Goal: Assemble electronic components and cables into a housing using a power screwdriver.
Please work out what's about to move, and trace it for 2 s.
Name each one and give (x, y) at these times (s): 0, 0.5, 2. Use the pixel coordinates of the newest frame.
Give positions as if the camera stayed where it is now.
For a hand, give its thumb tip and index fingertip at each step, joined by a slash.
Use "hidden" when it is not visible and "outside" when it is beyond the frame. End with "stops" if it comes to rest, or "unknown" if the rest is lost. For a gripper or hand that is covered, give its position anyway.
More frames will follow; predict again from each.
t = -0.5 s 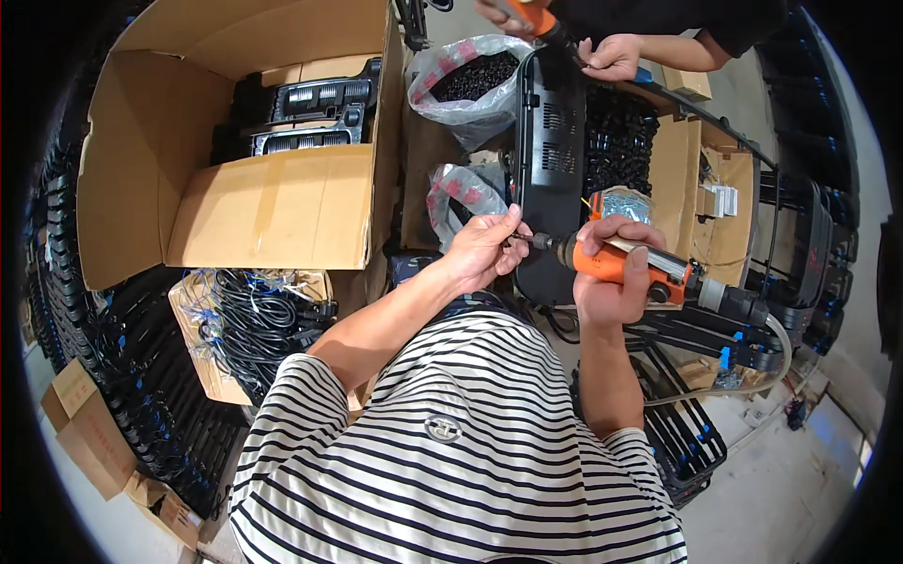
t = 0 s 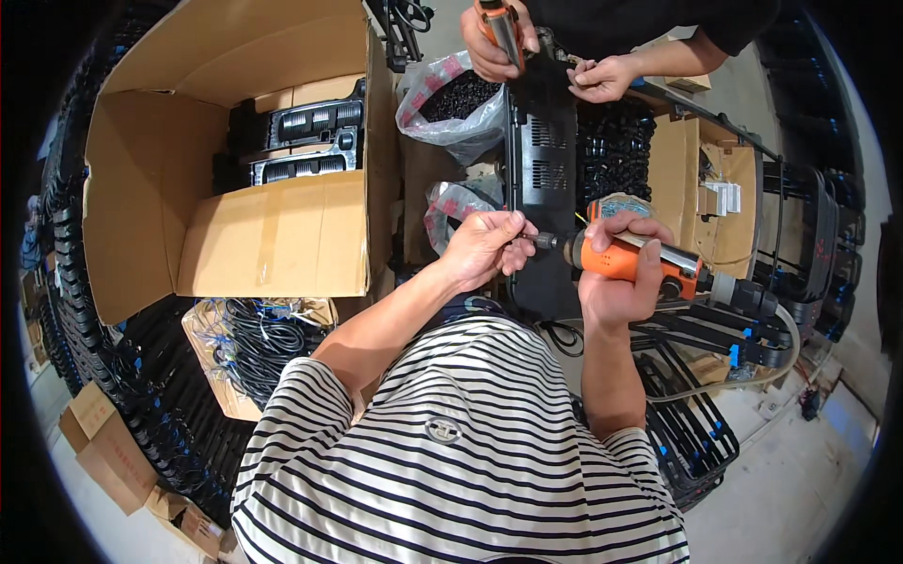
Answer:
orange power screwdriver: (639, 262) (641, 185) (662, 316)
left hand: (514, 207)/(531, 232) (482, 179)/(510, 204) (456, 107)/(457, 97)
right hand: (656, 248)/(638, 224) (630, 155)/(620, 146) (653, 295)/(663, 283)

